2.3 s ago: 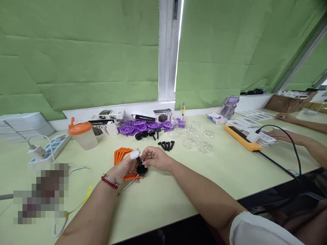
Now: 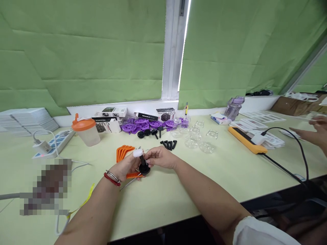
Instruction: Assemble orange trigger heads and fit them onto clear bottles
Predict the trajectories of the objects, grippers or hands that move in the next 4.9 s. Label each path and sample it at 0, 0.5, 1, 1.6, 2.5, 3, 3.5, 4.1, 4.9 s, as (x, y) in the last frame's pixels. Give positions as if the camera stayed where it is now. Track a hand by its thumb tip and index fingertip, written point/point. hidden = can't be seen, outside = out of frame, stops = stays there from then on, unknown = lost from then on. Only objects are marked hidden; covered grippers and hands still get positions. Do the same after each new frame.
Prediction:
black pump head with orange trigger: (143, 168) (143, 154) (143, 145) (141, 148) (126, 141) (123, 139) stops
black round pump head: (141, 134) (141, 134) (141, 134) (141, 134) (141, 134) (141, 134) (143, 133) (136, 128) (114, 141)
left hand: (145, 150)/(149, 162) (135, 144)/(148, 148) (152, 162)/(139, 137) (140, 145)/(136, 142) unknown
right hand: (146, 163)/(145, 160) (148, 149)/(148, 157) (143, 153)/(144, 161) (150, 155)/(150, 158) (153, 154)/(155, 158) (154, 156)/(155, 159) (153, 157)/(155, 160) (153, 158)/(155, 160) (137, 152)/(135, 150)

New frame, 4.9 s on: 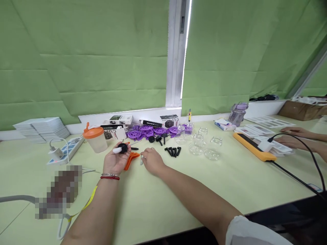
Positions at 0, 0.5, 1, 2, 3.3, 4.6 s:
black round pump head: (123, 148) (117, 150) (118, 150) (118, 151) (148, 158) (136, 154)
orange trigger lever: (131, 159) (131, 159) (131, 159) (128, 169) (156, 151) (138, 146)
thin metal rod: (142, 159) (138, 155) (136, 156) (131, 141) (164, 151) (146, 141)
left hand: (120, 147)/(120, 143) (119, 144)/(119, 145) (120, 144)/(120, 144) (117, 143)/(119, 145) (150, 157)/(149, 147) (133, 147)/(134, 143)
right hand: (143, 158)/(141, 156) (137, 156)/(137, 156) (139, 156)/(138, 158) (131, 180)/(129, 173) (162, 158)/(158, 155) (159, 159)/(156, 158)

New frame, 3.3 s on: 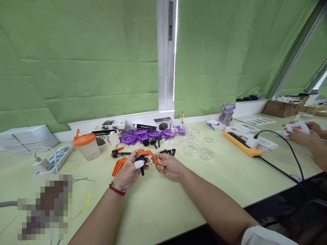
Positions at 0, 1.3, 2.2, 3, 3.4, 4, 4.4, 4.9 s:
black round pump head: (142, 162) (128, 158) (124, 158) (124, 158) (124, 158) (146, 167) (148, 168) (149, 169)
orange trigger lever: (151, 154) (132, 151) (128, 151) (128, 151) (129, 151) (152, 161) (154, 162) (154, 164)
thin metal rod: (158, 154) (140, 145) hidden hidden hidden (158, 159) (160, 162) hidden
thin metal rod: (137, 164) (137, 164) hidden (130, 171) (138, 164) (151, 152) (151, 154) (149, 157)
left hand: (144, 161)/(143, 151) (127, 152)/(128, 148) (122, 153)/(123, 149) (122, 153)/(123, 149) (123, 153)/(124, 149) (146, 157)/(148, 154) (148, 158)/(151, 155) (150, 159)/(152, 157)
right hand: (156, 161)/(153, 158) (154, 162)/(151, 162) (135, 178)/(136, 179) (134, 179)/(136, 181) (131, 182)/(132, 183) (153, 147)/(153, 146) (152, 150)/(153, 149) (148, 155)/(149, 155)

